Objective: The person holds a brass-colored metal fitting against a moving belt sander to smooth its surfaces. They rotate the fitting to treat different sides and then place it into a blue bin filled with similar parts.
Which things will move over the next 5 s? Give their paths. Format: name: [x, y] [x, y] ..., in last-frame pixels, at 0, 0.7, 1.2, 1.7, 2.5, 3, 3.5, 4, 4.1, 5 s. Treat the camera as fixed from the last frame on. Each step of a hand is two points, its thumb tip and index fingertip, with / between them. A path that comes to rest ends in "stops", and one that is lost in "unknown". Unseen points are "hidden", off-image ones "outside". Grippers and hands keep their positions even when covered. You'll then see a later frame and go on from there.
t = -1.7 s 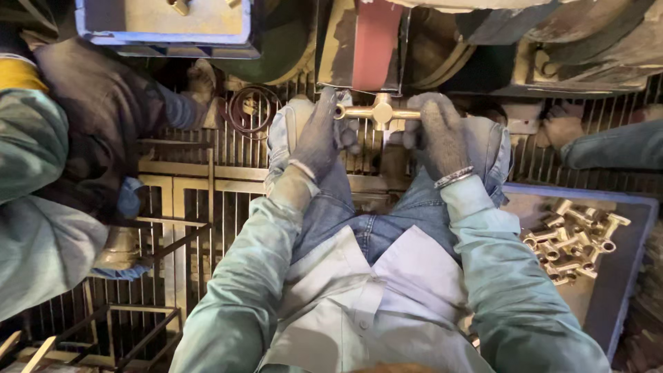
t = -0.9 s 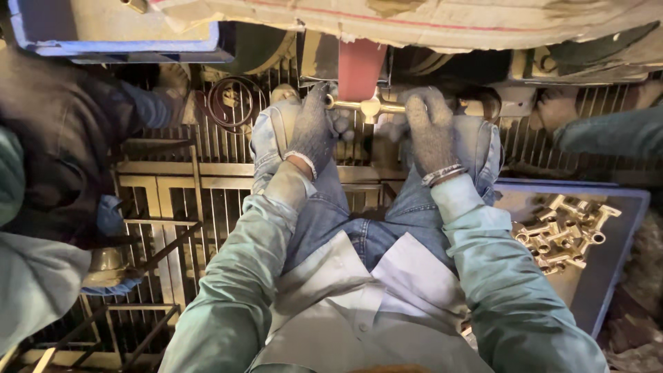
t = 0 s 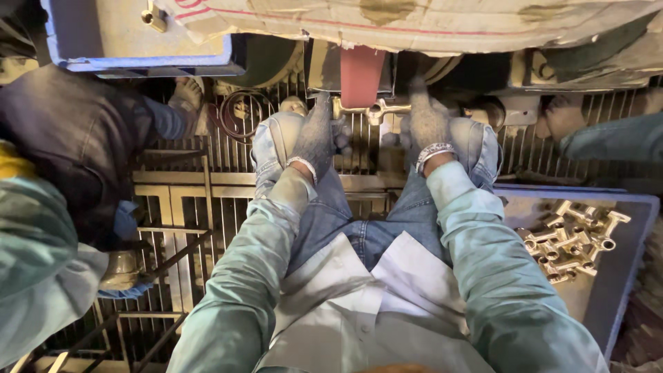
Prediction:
brass cross-shaped fitting: [375, 109] [375, 118] [373, 111] [374, 116] [373, 114] [374, 115] [373, 116] [377, 132] [377, 141] [327, 125]
left hand: [322, 87]/[344, 103] [324, 102]/[337, 105] [326, 94]/[341, 103] [324, 96]/[340, 103] [325, 94]/[340, 104] [323, 94]/[339, 103] [324, 95]/[340, 117] [338, 130]/[336, 112] [346, 156]/[334, 119] [289, 130]/[290, 119]
right hand: [416, 74]/[404, 104] [419, 100]/[401, 104] [413, 90]/[403, 99] [413, 93]/[402, 99] [411, 90]/[402, 95] [411, 92]/[401, 96] [414, 87]/[400, 98] [425, 108]/[401, 111] [426, 113]/[402, 116] [367, 89]/[341, 112]

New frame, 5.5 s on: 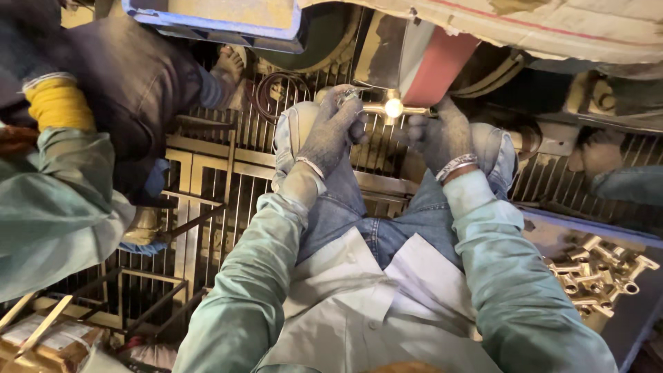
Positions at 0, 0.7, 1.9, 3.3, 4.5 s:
brass cross-shaped fitting: [394, 108] [381, 96] [374, 147] [427, 119] [433, 121]
left hand: [358, 100]/[358, 88] [347, 73]/[354, 89] [338, 103]/[354, 119] [391, 81]/[408, 94] [389, 89]/[401, 100]
right hand: [435, 81]/[410, 94] [422, 91]/[410, 88] [415, 163]/[417, 154] [470, 121]/[460, 120] [480, 101]/[459, 108]

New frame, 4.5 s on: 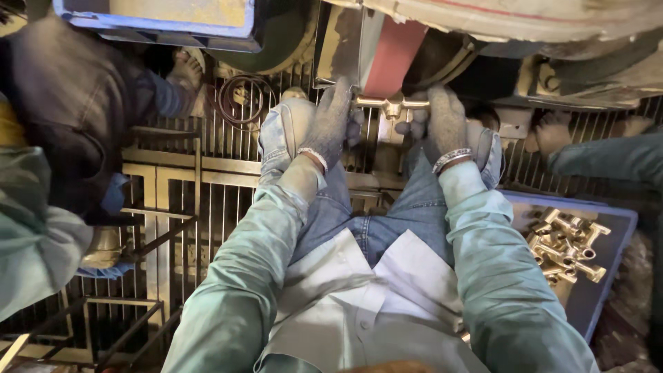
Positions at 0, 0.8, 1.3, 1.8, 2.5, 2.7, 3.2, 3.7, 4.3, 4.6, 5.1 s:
brass cross-shaped fitting: [393, 106] [355, 113] [359, 99] [352, 89] [352, 102] [349, 119] [412, 133] [396, 107] [387, 107] [389, 102] [400, 148]
left hand: [345, 76]/[359, 87] [318, 112]/[315, 107] [329, 94]/[324, 81] [319, 69]/[320, 74] [317, 79]/[321, 81] [310, 86]/[323, 94] [371, 123]/[361, 106] [388, 116]/[388, 109] [380, 103]/[379, 104] [383, 101]/[382, 104] [369, 119]/[369, 119]
right hand: [435, 82]/[416, 91] [406, 78]/[376, 98] [392, 67]/[366, 83] [389, 78]/[376, 83] [398, 82]/[377, 97] [395, 122]/[390, 109] [404, 147]/[420, 104] [388, 123]/[402, 89] [394, 87]/[385, 99] [382, 74]/[380, 84] [416, 129]/[392, 134]

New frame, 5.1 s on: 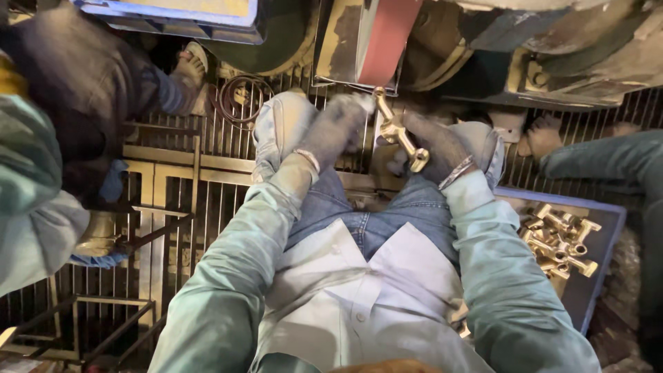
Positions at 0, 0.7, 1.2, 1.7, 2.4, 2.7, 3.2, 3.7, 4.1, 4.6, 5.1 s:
brass cross-shaped fitting: [393, 130] [377, 99] [370, 93] [362, 94] [374, 109] [372, 118] [372, 90] [379, 86] [359, 115] outside outside
left hand: [363, 102]/[363, 104] [339, 66]/[348, 81] [333, 54]/[335, 67] [325, 62]/[330, 70] [335, 79]/[338, 78] [332, 102]/[340, 74] [340, 51]/[349, 63] [343, 40]/[359, 56] [334, 79]/[329, 78] outside [371, 137]/[377, 126]
right hand: [408, 111]/[385, 117] [402, 90]/[400, 94] [391, 69]/[392, 82] [383, 65]/[385, 77] [398, 114]/[398, 107] [396, 130]/[399, 119] [400, 74]/[396, 78] [406, 67]/[400, 77] [382, 114]/[371, 115] [382, 102]/[377, 103] [452, 119]/[454, 111]

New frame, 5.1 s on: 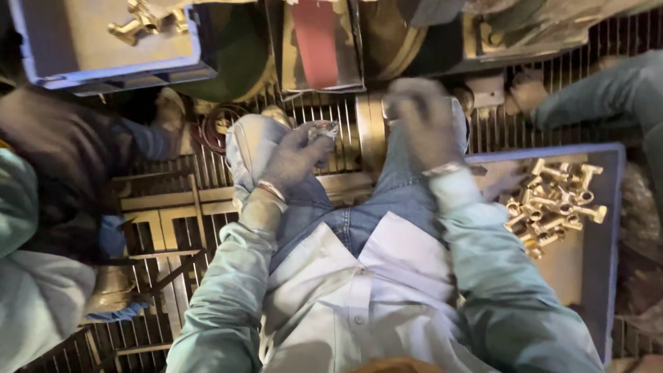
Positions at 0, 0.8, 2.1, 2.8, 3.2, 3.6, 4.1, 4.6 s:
brass cross-shaped fitting: hidden [475, 215] [337, 103] [336, 81] [333, 84] [333, 83] [342, 95] [298, 92]
left hand: [330, 138]/[334, 126] [314, 121]/[322, 121] [296, 93]/[302, 106] [282, 65]/[298, 76] [298, 71]/[315, 73] [312, 67]/[327, 68] [303, 77]/[318, 87] [254, 95]/[265, 98]
right hand: [399, 101]/[398, 93] [459, 207]/[485, 210] [377, 85]/[364, 89] [377, 72]/[368, 71] [365, 73]/[366, 72] [339, 78]/[353, 66] [381, 83]/[379, 82] [341, 75]/[334, 77]

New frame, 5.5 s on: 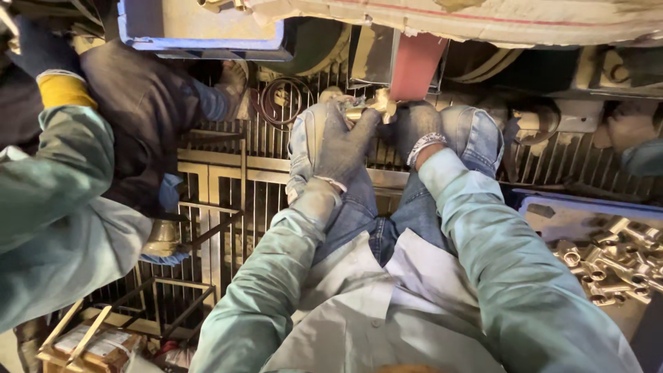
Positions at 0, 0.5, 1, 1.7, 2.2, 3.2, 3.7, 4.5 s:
brass cross-shaped fitting: [382, 105] [384, 125] [431, 122] [426, 105] [426, 103] [427, 109] stops
left hand: [375, 112]/[360, 103] [353, 127]/[349, 123] [383, 92]/[402, 102] [376, 77]/[391, 87] [377, 76]/[391, 92] [381, 87]/[392, 90] [381, 84]/[395, 94] [380, 83]/[392, 96]
right hand: [375, 116]/[384, 113] [416, 107]/[398, 111] [481, 125]/[468, 122] [470, 90]/[460, 97] [471, 69]/[457, 95] [473, 95]/[458, 96] [474, 79]/[458, 99] [470, 88]/[457, 96]

